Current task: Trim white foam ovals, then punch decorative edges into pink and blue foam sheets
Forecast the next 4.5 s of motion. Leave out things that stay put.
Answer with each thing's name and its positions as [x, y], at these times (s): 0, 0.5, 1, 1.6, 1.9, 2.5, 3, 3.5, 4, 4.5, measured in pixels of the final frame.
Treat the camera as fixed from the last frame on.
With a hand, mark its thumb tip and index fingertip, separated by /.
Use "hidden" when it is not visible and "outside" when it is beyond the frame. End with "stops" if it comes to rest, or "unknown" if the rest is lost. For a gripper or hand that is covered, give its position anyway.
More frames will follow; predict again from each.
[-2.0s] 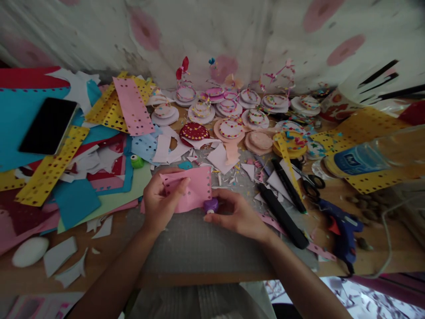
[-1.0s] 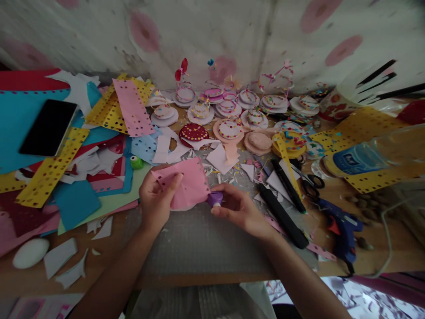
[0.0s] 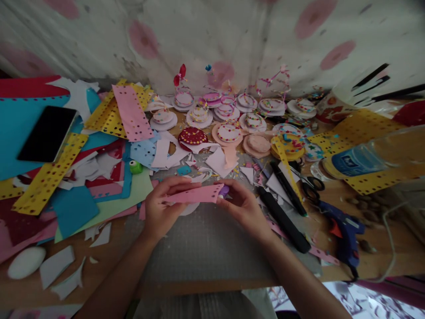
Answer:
pink foam sheet with punched holes: [195, 195] [193, 186] [186, 192] [174, 223] [185, 194] [187, 190] [187, 190] [190, 203] [189, 205] [191, 197]
small purple craft punch: [224, 191] [221, 192] [232, 206] [256, 217] [223, 215] [220, 196] stops
left hand: [193, 196]/[189, 182] [198, 191]/[193, 183] [189, 197]/[185, 186] [164, 221]/[168, 216] [177, 194]/[180, 189] [199, 200]/[200, 206] [200, 202]/[201, 207] [199, 203]/[202, 200] [200, 205]/[205, 200] [207, 208]/[207, 209]
right hand: [214, 200]/[216, 185] [216, 202]/[217, 186] [231, 207]/[227, 199] [267, 212]/[244, 212] [224, 225]/[221, 211] [216, 206]/[218, 194] [215, 209]/[215, 198] [213, 207]/[217, 193] [215, 209]/[215, 196] [220, 207]/[217, 193]

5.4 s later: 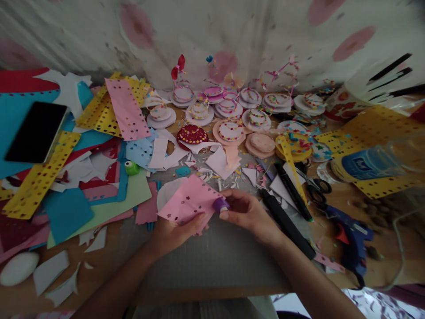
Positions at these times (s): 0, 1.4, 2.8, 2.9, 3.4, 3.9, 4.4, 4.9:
pink foam sheet with punched holes: [191, 199] [194, 204] [196, 208] [197, 208] [199, 210] [199, 206] [199, 202] [204, 201]
small purple craft punch: [220, 206] [217, 212] [217, 216] [216, 216] [213, 219] [216, 219] [215, 216] [218, 215]
left hand: [206, 214]/[205, 217] [206, 217]/[209, 220] [201, 214]/[206, 205] [199, 211]/[201, 202] [203, 210]/[207, 201] [204, 216]/[208, 206] [203, 209]/[202, 196] [198, 210]/[200, 200]
right hand: [217, 218]/[216, 200] [218, 223]/[215, 213] [215, 226]/[210, 212] [215, 229]/[207, 209] [212, 235]/[205, 216] [213, 229]/[212, 219] [213, 226]/[211, 218] [215, 226]/[208, 209]

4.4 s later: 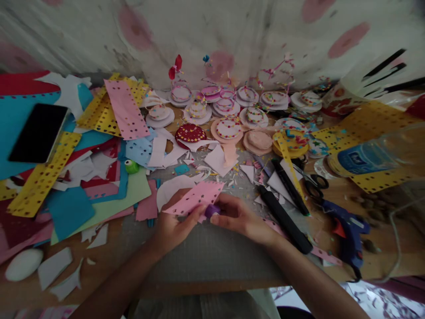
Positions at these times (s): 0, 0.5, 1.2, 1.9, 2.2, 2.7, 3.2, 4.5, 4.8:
pink foam sheet with punched holes: [197, 198] [202, 197] [203, 195] [208, 201] [207, 198] [208, 200] [199, 196] [216, 203] [202, 185]
small purple craft punch: [212, 211] [215, 210] [215, 209] [217, 212] [216, 213] [217, 210] [224, 199] [235, 194] [241, 187]
left hand: [201, 205]/[200, 192] [197, 206]/[198, 196] [197, 206]/[197, 197] [199, 210]/[202, 201] [199, 206]/[200, 201] [201, 209]/[203, 200] [190, 195]/[190, 189] [199, 209]/[198, 211] [199, 203]/[199, 215]
right hand: [210, 221]/[208, 213] [213, 221]/[206, 205] [211, 226]/[204, 206] [212, 226]/[206, 215] [211, 233]/[205, 213] [210, 222]/[210, 214] [224, 200]/[218, 197] [236, 199]/[228, 192] [244, 191]/[235, 179]

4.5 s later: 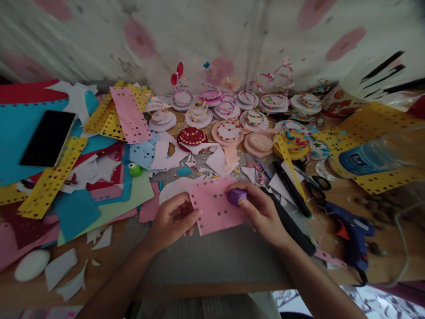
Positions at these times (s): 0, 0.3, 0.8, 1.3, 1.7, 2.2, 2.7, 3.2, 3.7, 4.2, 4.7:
pink foam sheet with punched holes: [217, 205] [204, 187] [193, 186] [192, 185] [196, 190] [196, 192] stops
small purple craft punch: [236, 196] [242, 189] [219, 208] [217, 210] [217, 209] [217, 211] [215, 215] [218, 215] [220, 206] [217, 208] [216, 208]
left hand: [201, 211]/[200, 213] [201, 205]/[201, 217] [204, 207]/[205, 215] [205, 207]/[202, 215] [212, 214]/[207, 218] [212, 215]/[205, 220] [208, 215]/[207, 231] [197, 210]/[199, 227] [198, 206]/[196, 219] [196, 201]/[192, 206] [198, 204]/[195, 204]
right hand: [237, 200]/[229, 194] [245, 193]/[236, 181] [218, 214]/[215, 202] [217, 216]/[216, 205] [217, 217]/[215, 205] [216, 216]/[213, 210] [217, 216]/[210, 216] [218, 217]/[213, 215] [221, 205]/[216, 209] [218, 205]/[213, 212] [215, 206]/[211, 208]

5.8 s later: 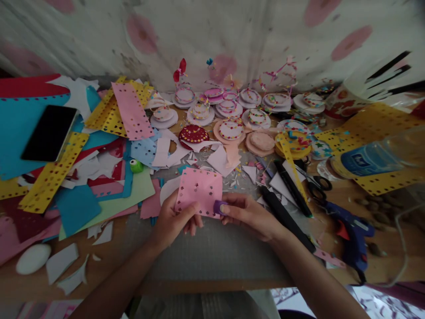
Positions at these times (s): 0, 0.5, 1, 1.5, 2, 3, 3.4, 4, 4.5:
left hand: [199, 201]/[196, 199] [199, 202]/[198, 198] [202, 206]/[200, 205] [202, 206]/[198, 204] [206, 206]/[202, 210] [203, 204]/[200, 209] [204, 203]/[201, 208] [211, 208]/[206, 215] [209, 207]/[206, 216]
right hand: [219, 209]/[213, 208] [219, 212]/[212, 210] [218, 216]/[212, 218] [219, 213]/[216, 213] [216, 213]/[212, 210] [220, 200]/[218, 212] [218, 203]/[217, 213] [216, 207]/[214, 213] [218, 208]/[213, 210]

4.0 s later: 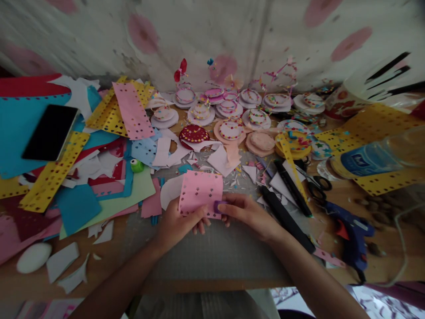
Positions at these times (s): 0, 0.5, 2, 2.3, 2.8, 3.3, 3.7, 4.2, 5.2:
pink foam sheet with punched holes: [201, 193] [200, 192] [204, 195] [199, 192] [202, 196] [203, 196] [203, 198] [203, 197] [207, 201]
left hand: [212, 208]/[206, 214] [210, 206]/[207, 216] [212, 209]/[209, 218] [207, 204]/[203, 215] [213, 210]/[208, 215] [213, 210]/[208, 213] [214, 213]/[209, 219] [214, 212]/[208, 220] [218, 215]/[211, 223]
right hand: [216, 207]/[215, 213] [219, 207]/[213, 210] [218, 214]/[213, 214] [224, 203]/[217, 205] [220, 204]/[217, 212] [218, 207]/[211, 204] [220, 208]/[215, 210] [220, 208]/[216, 211] [224, 206]/[220, 206]

